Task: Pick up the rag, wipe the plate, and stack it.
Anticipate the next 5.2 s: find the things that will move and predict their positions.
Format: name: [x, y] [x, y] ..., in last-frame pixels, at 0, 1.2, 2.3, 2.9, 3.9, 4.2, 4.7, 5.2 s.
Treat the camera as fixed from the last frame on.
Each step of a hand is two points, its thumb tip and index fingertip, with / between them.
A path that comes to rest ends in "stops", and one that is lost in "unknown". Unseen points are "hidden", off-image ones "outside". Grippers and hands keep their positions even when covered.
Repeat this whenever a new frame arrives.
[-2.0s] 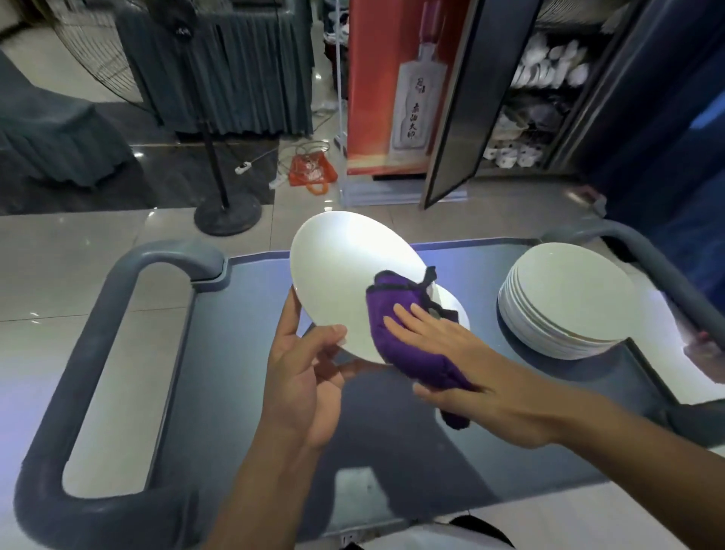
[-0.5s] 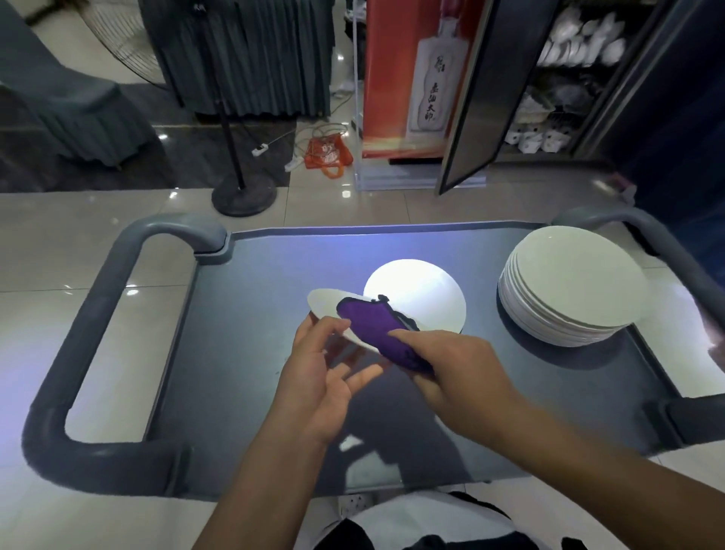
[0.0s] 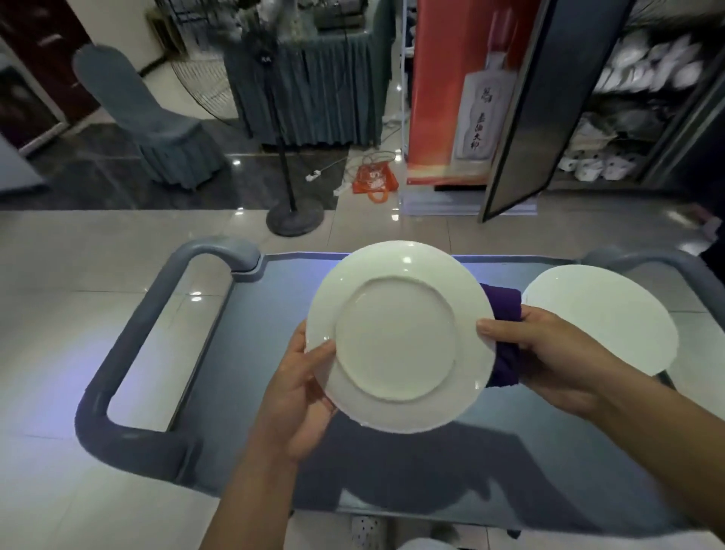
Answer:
white round plate: [400, 337] [515, 427] [552, 420] [559, 441] [442, 395] [417, 385] [352, 326] [370, 321]
purple rag with dark trim: [502, 335] [442, 350] [525, 320] [479, 391] [573, 412] [511, 303] [344, 257] [421, 269]
left hand: [335, 343]/[338, 315] [492, 436]/[472, 366] [555, 467]/[570, 392] [500, 433]/[495, 362] [370, 403]/[394, 370] [370, 382]/[371, 354] [329, 342]/[342, 295] [333, 328]/[363, 290]
right hand: [474, 332]/[459, 327] [434, 359]/[381, 312] [521, 288]/[491, 208] [480, 451]/[427, 362] [589, 423]/[548, 355] [522, 334]/[482, 252] [357, 287]/[349, 233] [440, 287]/[427, 255]

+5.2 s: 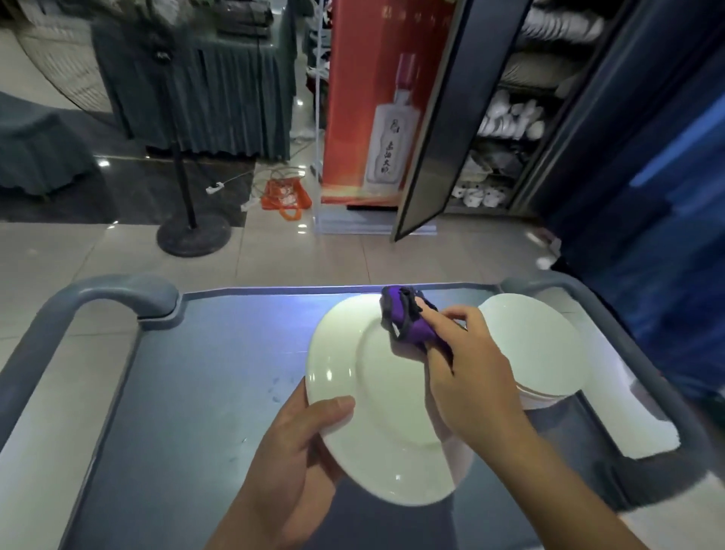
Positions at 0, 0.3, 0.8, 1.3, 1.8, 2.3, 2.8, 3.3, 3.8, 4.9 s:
white round plate: [391, 399] [354, 376] [350, 380] [323, 390] [341, 416] [288, 405] [287, 411] [323, 459] [381, 440] [471, 471]
purple rag with dark trim: [410, 320] [431, 364] [444, 343] [353, 395] [463, 404] [350, 423] [422, 450] [362, 457] [464, 442] [459, 412]
left hand: [356, 418]/[368, 357] [319, 391]/[329, 344] [340, 406]/[337, 358] [301, 397]/[315, 357] [282, 405]/[313, 381] [277, 410]/[278, 378] [271, 403]/[267, 383] [314, 435]/[326, 423] [313, 436]/[267, 384] [472, 543]/[424, 456]
right hand: [434, 339]/[414, 304] [443, 381]/[419, 360] [438, 348]/[425, 347] [379, 435]/[334, 402] [473, 391]/[450, 369] [352, 446]/[337, 412] [426, 416]/[398, 403] [367, 524]/[357, 448] [444, 430]/[440, 405] [467, 437]/[426, 421]

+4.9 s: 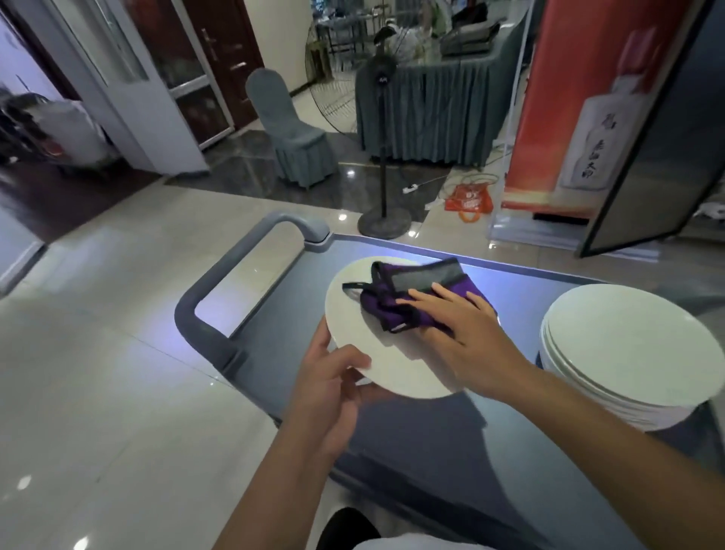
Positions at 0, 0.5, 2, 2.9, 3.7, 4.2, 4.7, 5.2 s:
white round plate: [402, 329] [395, 314] [401, 347] [584, 362] [635, 341] stops
white round plate: [448, 322] [448, 322] [448, 322] [448, 322] [448, 322] [448, 322] [447, 324] [445, 305]
purple rag with dark trim: [417, 295] [512, 377] [509, 475] [502, 482] stops
left hand: [376, 363]/[373, 305] [393, 351]/[360, 285] [374, 361]/[377, 345] [514, 338]/[519, 329] [554, 344]/[573, 327] [469, 335]/[461, 305] [406, 320]/[404, 309] [396, 306]/[409, 283]
right hand: [421, 320]/[393, 295] [517, 324]/[498, 336] [460, 475]/[473, 446] [711, 347]/[688, 359] outside [571, 376]/[589, 339] [486, 332]/[493, 337] [484, 321]/[482, 318]

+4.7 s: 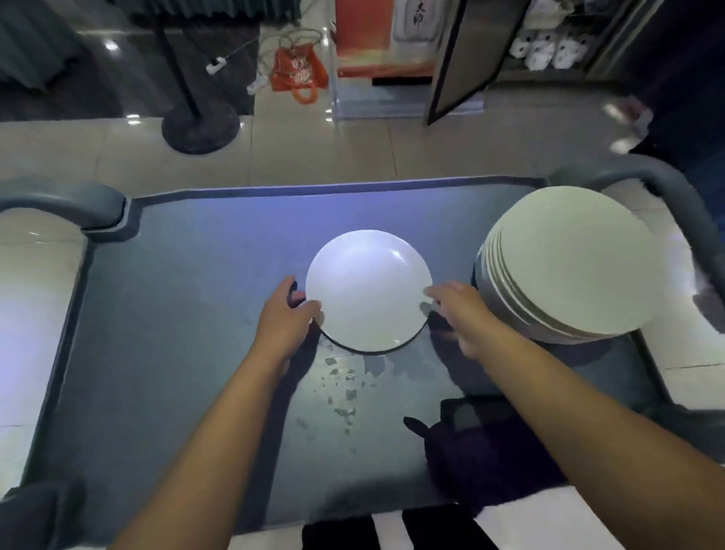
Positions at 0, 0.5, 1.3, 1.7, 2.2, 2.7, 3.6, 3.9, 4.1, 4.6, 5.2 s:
white round plate: [369, 290] [358, 270] [301, 298] [294, 359] [305, 363] [308, 354] [328, 356] [301, 326] [295, 307] [265, 293] [232, 473]
purple rag with dark trim: [493, 451] [493, 451] [493, 451] [493, 451] [484, 441] [477, 427] [311, 319] [307, 397] [330, 409] [481, 309] [236, 334]
left hand: [320, 310]/[309, 293] [299, 299]/[305, 258] [272, 367]/[269, 319] [275, 408]/[275, 366] [277, 418]/[280, 368] [281, 420]/[280, 360] [296, 424]/[294, 303] [218, 351]/[276, 316] [271, 382]/[253, 290] [216, 346]/[208, 263] outside/[172, 475]
right hand: [424, 291]/[427, 289] [421, 281]/[414, 275] [400, 281]/[392, 250] [516, 538]/[485, 464] [496, 511]/[490, 462] [490, 479]/[480, 435] [312, 326]/[283, 306] [322, 404]/[294, 410] [349, 419]/[308, 435] [496, 301]/[471, 294] [243, 444]/[167, 327]

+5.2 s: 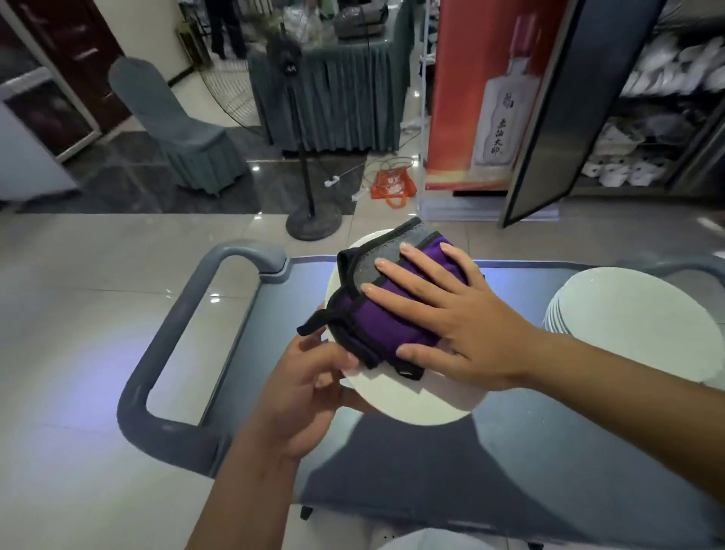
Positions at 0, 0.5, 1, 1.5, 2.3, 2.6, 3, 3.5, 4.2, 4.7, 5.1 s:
white round plate: [406, 329] [442, 334] [449, 344] [521, 359] [414, 395] [431, 398] [410, 397] [411, 369] [429, 346] [416, 335] [400, 369]
purple rag with dark trim: [394, 297] [446, 296] [517, 411] [525, 259] [559, 426] [539, 360] [450, 415] [474, 365] [493, 339] [428, 312] [391, 328]
left hand: [362, 373]/[380, 329] [416, 389]/[413, 312] [424, 402]/[418, 328] [501, 434]/[466, 341] [404, 451]/[364, 383] [413, 440]/[383, 380] [390, 423]/[386, 398] [361, 370]/[352, 346] [414, 385]/[424, 338] [414, 370]/[418, 321] [374, 331]/[416, 324]
right hand: [396, 344]/[370, 285] [438, 322]/[420, 265] [529, 436]/[479, 401] [538, 287]/[505, 275] [543, 424]/[518, 415] [513, 347]/[515, 364] [468, 480]/[426, 421] [454, 368]/[449, 351] [498, 306]/[488, 316] [431, 299]/[417, 300] [409, 360]/[399, 370]

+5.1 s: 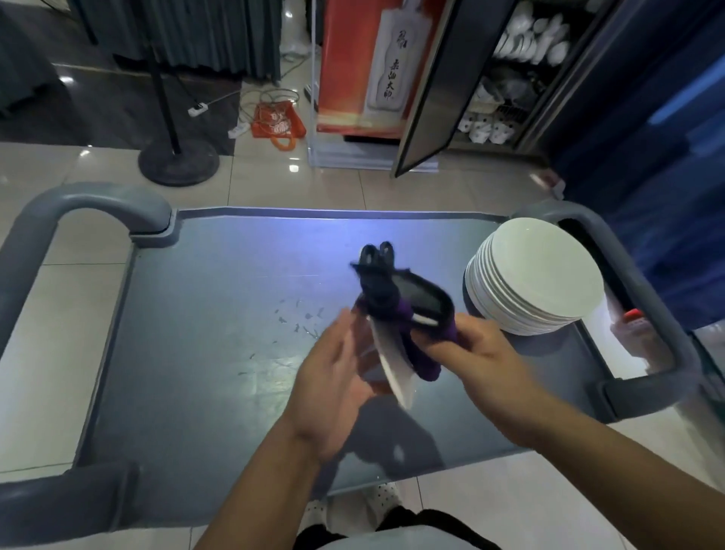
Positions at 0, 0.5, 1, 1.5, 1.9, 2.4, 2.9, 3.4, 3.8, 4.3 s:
white round plate: [389, 349] [429, 343] [403, 325] [442, 326] [456, 334] [413, 295] [378, 275] [423, 300] [394, 322] [405, 338]
purple rag with dark trim: [406, 310] [453, 398] [518, 364] [526, 259] [399, 250] [471, 257] [486, 333] [456, 272] [428, 341] [479, 383]
left hand: [358, 309]/[395, 293] [408, 319]/[417, 323] [334, 303]/[367, 297] [413, 383]/[402, 316] [435, 366]/[405, 296] [404, 320]/[361, 271] [388, 303]/[358, 257] [431, 333]/[419, 283] [379, 308]/[412, 311] [366, 314]/[383, 312]
right hand: [408, 340]/[408, 357] [479, 433]/[441, 408] [534, 349]/[509, 340] [515, 262]/[507, 257] [433, 277]/[371, 252] [471, 277]/[465, 269] [480, 343]/[458, 322] [449, 280]/[434, 291] [452, 389]/[409, 331] [496, 423]/[487, 371]

